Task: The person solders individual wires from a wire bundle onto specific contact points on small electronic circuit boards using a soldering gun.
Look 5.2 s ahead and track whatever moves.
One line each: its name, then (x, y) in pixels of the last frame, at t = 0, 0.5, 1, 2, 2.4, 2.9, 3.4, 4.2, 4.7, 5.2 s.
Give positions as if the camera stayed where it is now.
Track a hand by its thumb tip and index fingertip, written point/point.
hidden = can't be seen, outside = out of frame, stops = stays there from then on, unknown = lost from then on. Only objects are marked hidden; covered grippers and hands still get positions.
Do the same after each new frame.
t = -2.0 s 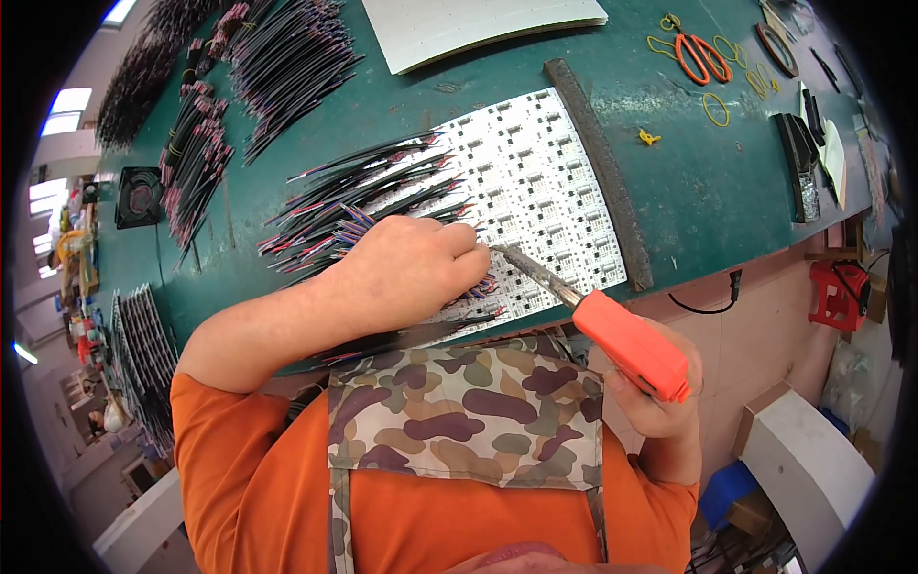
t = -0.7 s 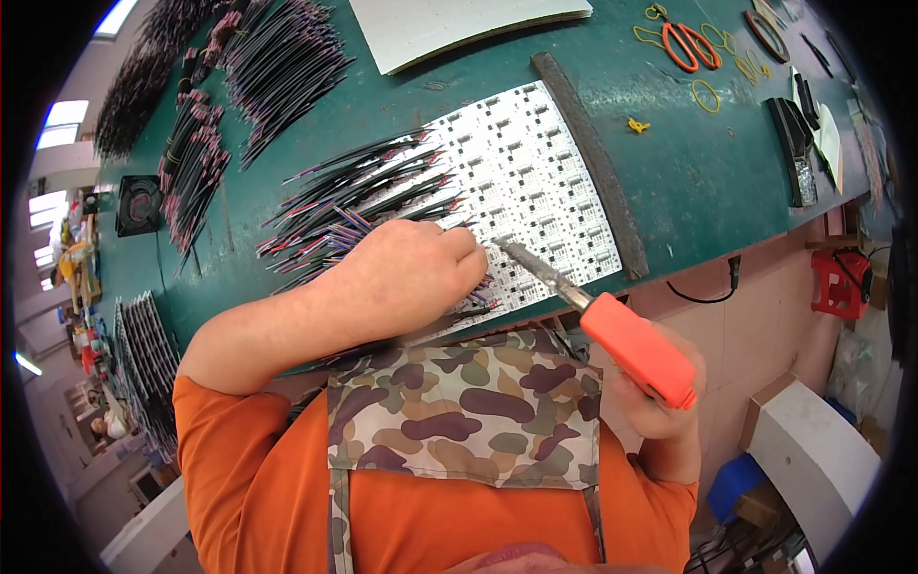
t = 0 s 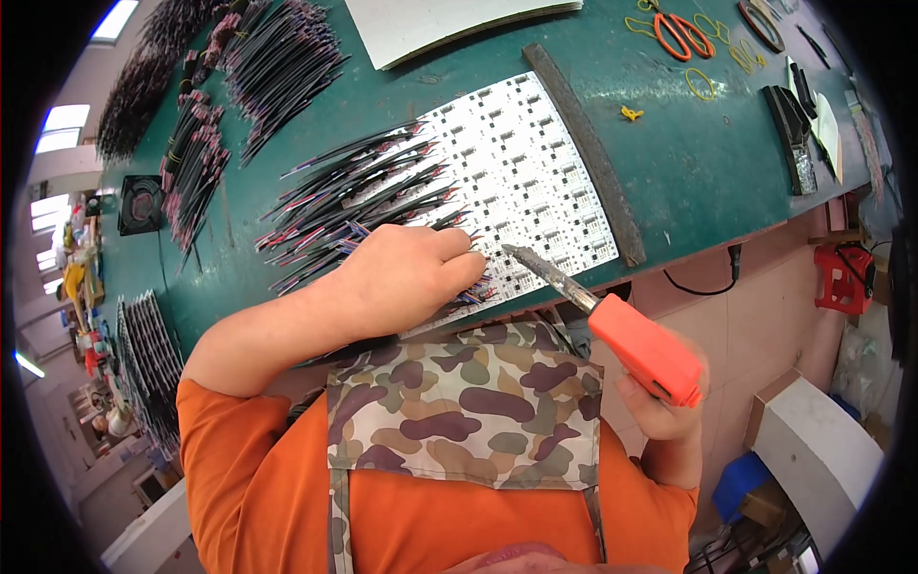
orange soldering gun: (633, 339) (617, 341) (626, 343) (612, 355) (647, 354) (658, 330) (658, 320) (642, 351) (625, 354) (636, 362)
bunch of black wires with purple tips: (410, 265) (416, 268) (415, 268) (416, 279) (414, 276) (269, 126) (304, 111) (430, 280) stops
left hand: (454, 281)/(461, 268) (455, 283)/(458, 271) (457, 281)/(471, 264) (459, 292)/(467, 276) (448, 287)/(464, 267) (261, 88)/(277, 81) (307, 85)/(318, 67) (459, 299)/(481, 278) stops
right hand: (624, 373)/(634, 356) (611, 379)/(624, 333) (615, 379)/(627, 345) (608, 388)/(626, 339) (627, 384)/(639, 362) (642, 364)/(643, 337) (642, 356)/(649, 323) (621, 389)/(634, 351) (608, 385)/(620, 365) (619, 389)/(629, 371)

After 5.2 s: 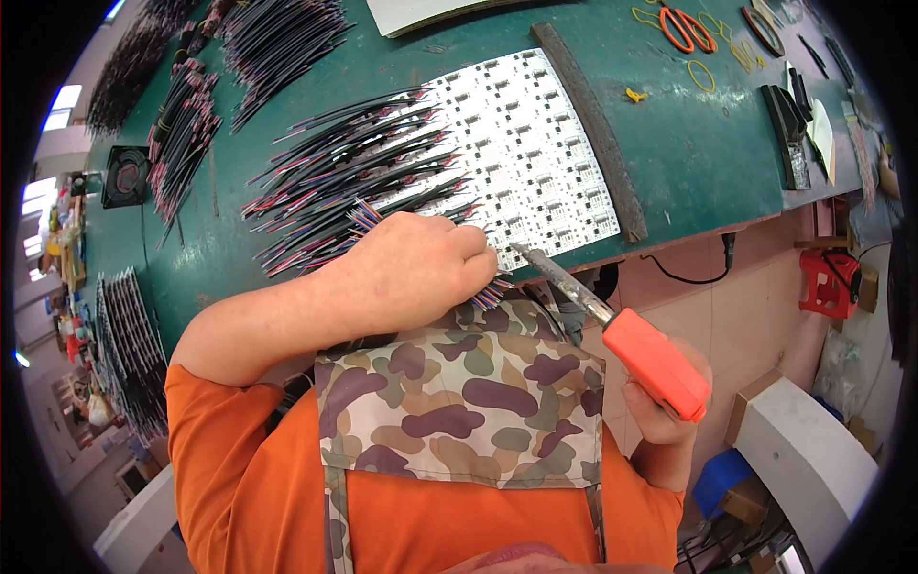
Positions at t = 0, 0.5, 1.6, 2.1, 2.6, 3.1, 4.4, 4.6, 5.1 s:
orange soldering gun: (644, 353) (628, 349) (698, 316) (707, 226) (707, 185) (691, 163) (678, 157) (678, 162) (677, 152)
bunch of black wires with purple tips: (426, 255) (431, 254) (347, 191) (143, 149) hidden hidden hidden hidden hidden
left hand: (461, 276)/(485, 255) (462, 278)/(488, 258) (363, 187)/(380, 158) (153, 122)/(161, 122) (349, 66)/(332, 16) (182, 187)/(177, 138) (193, 187)/(188, 171) stops
right hand: (626, 381)/(636, 362) (615, 379)/(627, 348) (667, 361)/(683, 316) (680, 284)/(694, 224) (676, 243)/(688, 181) (673, 218)/(676, 163) (656, 211)/(662, 155) stops

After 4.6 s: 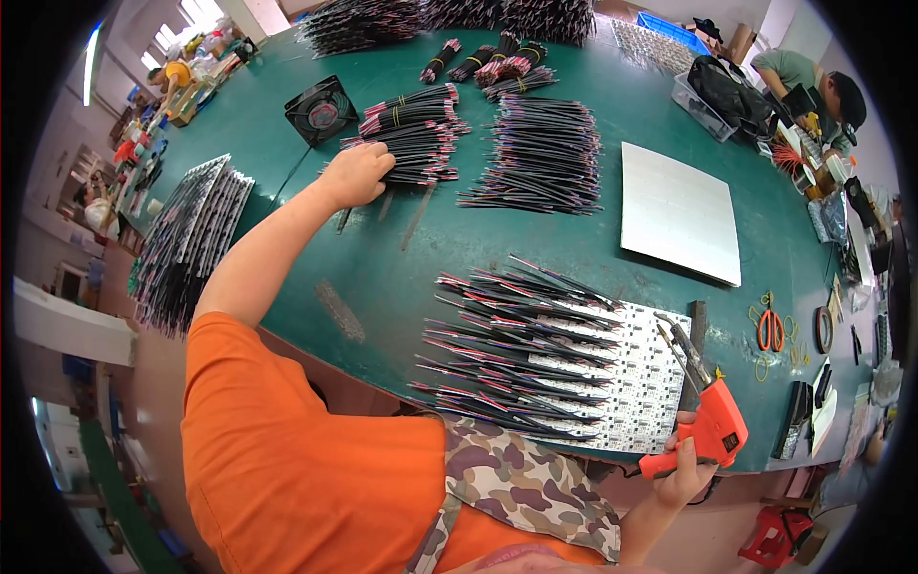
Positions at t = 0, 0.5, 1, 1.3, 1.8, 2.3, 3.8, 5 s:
orange soldering gun: (716, 415) (718, 409) (718, 412) (719, 413) (718, 413) (718, 414) (705, 398) (699, 396)
bunch of black wires with red and white tips: (394, 171) (392, 171) (390, 169) (386, 165) (351, 147) (378, 187) (593, 295) (595, 292)
left hand: (379, 181)/(385, 166) (386, 186)/(390, 168) (388, 181)/(378, 165) (382, 178)/(377, 161) (382, 146)/(377, 144) (389, 165)/(394, 154) (603, 323)/(628, 315) (603, 320)/(625, 315)
right hand: (690, 438)/(708, 408) (692, 434)/(709, 404) (693, 436)/(712, 406) (694, 438)/(712, 407) (694, 437)/(712, 407) (692, 436)/(710, 407) (688, 427)/(698, 400) (677, 433)/(701, 391)

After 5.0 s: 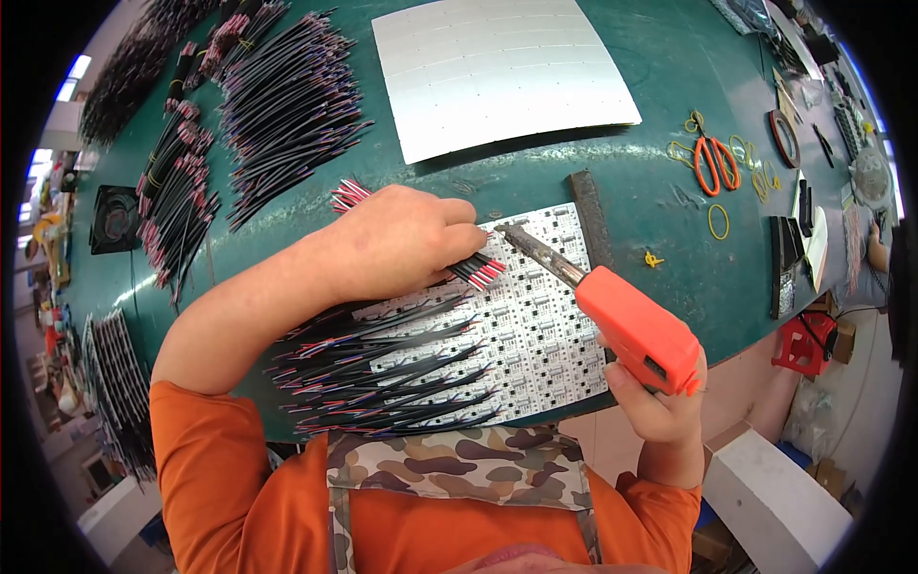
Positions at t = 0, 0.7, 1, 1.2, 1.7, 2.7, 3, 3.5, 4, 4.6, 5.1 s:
orange soldering gun: (628, 317) (635, 321) (627, 322) (627, 323) (628, 325) (624, 332) (634, 339) (622, 349) (656, 367) (656, 360) (653, 349)
bunch of black wires with red and white tips: (419, 234) (423, 233) (423, 233) (424, 233) (423, 233) (424, 228) (419, 235) (415, 210) (431, 236) (415, 253) (419, 260)
left hand: (450, 261)/(476, 240) (448, 259)/(478, 239) (448, 259)/(479, 240) (449, 258)/(481, 239) (448, 257)/(477, 239) (455, 254)/(481, 240) (454, 256)/(466, 249) (411, 212)/(450, 198) (455, 257)/(454, 233) (450, 277)/(473, 260) (453, 283)/(490, 262)
right hand: (610, 375)/(629, 311) (611, 378)/(633, 315) (609, 377)/(626, 319) (609, 377)/(625, 325) (608, 379)/(623, 325) (609, 381)/(626, 325) (611, 393)/(629, 337) (594, 392)/(643, 336) (624, 412)/(644, 369) (628, 403)/(645, 363) (630, 395)/(642, 353)

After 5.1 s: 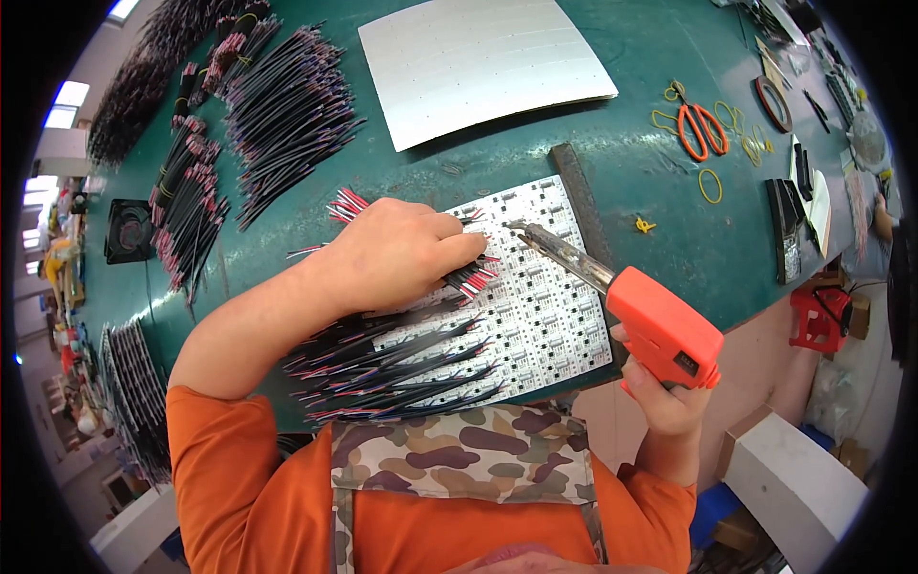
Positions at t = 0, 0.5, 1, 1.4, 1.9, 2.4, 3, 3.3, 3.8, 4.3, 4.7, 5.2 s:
orange soldering gun: (653, 316) (626, 310) (621, 309) (618, 309) (626, 313) (621, 317) (622, 319) (623, 322) (651, 319) (651, 325) (654, 330) (630, 330)
bunch of black wires with red and white tips: (412, 244) (414, 241) (416, 237) (416, 235) (420, 234) (420, 234) (421, 229) (423, 230) (418, 231) (425, 210) (417, 264) (420, 262)
left hand: (446, 265)/(480, 241) (454, 263)/(479, 240) (454, 258)/(478, 239) (453, 258)/(476, 237) (447, 259)/(480, 241) (448, 260)/(478, 242) (448, 255)/(481, 242) (449, 256)/(479, 245) (448, 251)/(477, 240) (460, 245)/(442, 219) (454, 288)/(480, 267) (462, 281)/(467, 269)
right hand: (633, 366)/(642, 321) (614, 364)/(622, 312) (612, 362)/(621, 311) (617, 362)/(626, 305) (615, 368)/(626, 310) (615, 365)/(624, 307) (614, 368)/(625, 314) (615, 370)/(625, 318) (627, 373)/(648, 312) (633, 377)/(650, 329) (638, 377)/(648, 334) (616, 381)/(632, 325)

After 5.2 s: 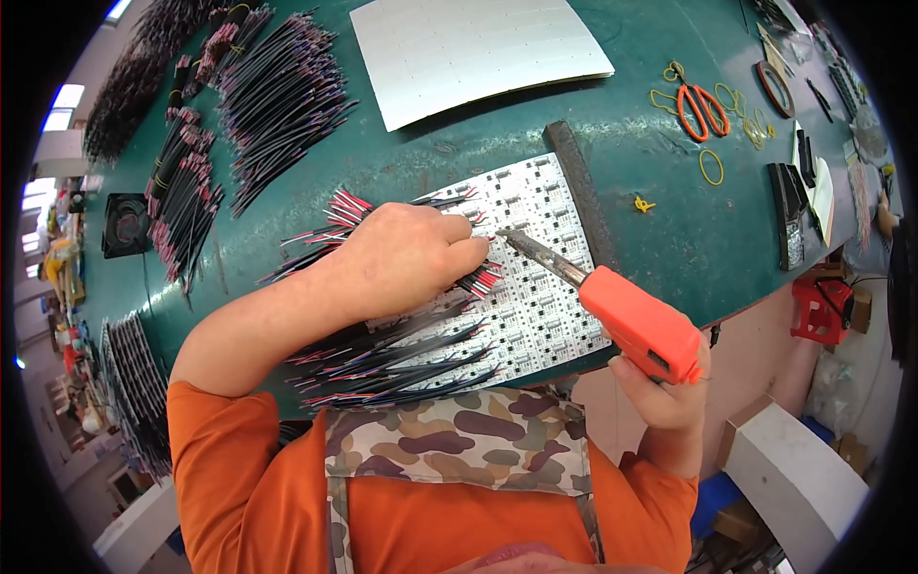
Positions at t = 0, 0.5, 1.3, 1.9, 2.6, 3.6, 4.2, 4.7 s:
orange soldering gun: (630, 313) (626, 315) (629, 321) (632, 325) (629, 325) (655, 335) (646, 340) (629, 340)
bunch of black wires with red and white tips: (413, 244) (414, 243) (416, 242) (419, 236) (420, 236) (429, 225) (422, 273) (424, 275)
left hand: (456, 262)/(461, 250) (459, 263)/(459, 255) (456, 261)/(481, 246) (452, 261)/(480, 245) (452, 262)/(475, 250) (463, 242)/(466, 210) (467, 292)/(472, 281) (474, 295)/(489, 274)
right hand: (615, 365)/(632, 307) (617, 367)/(633, 308) (618, 369)/(630, 319) (620, 374)/(632, 323) (620, 371)/(632, 318) (635, 384)/(654, 331) (629, 387)/(646, 330) (619, 383)/(629, 337)

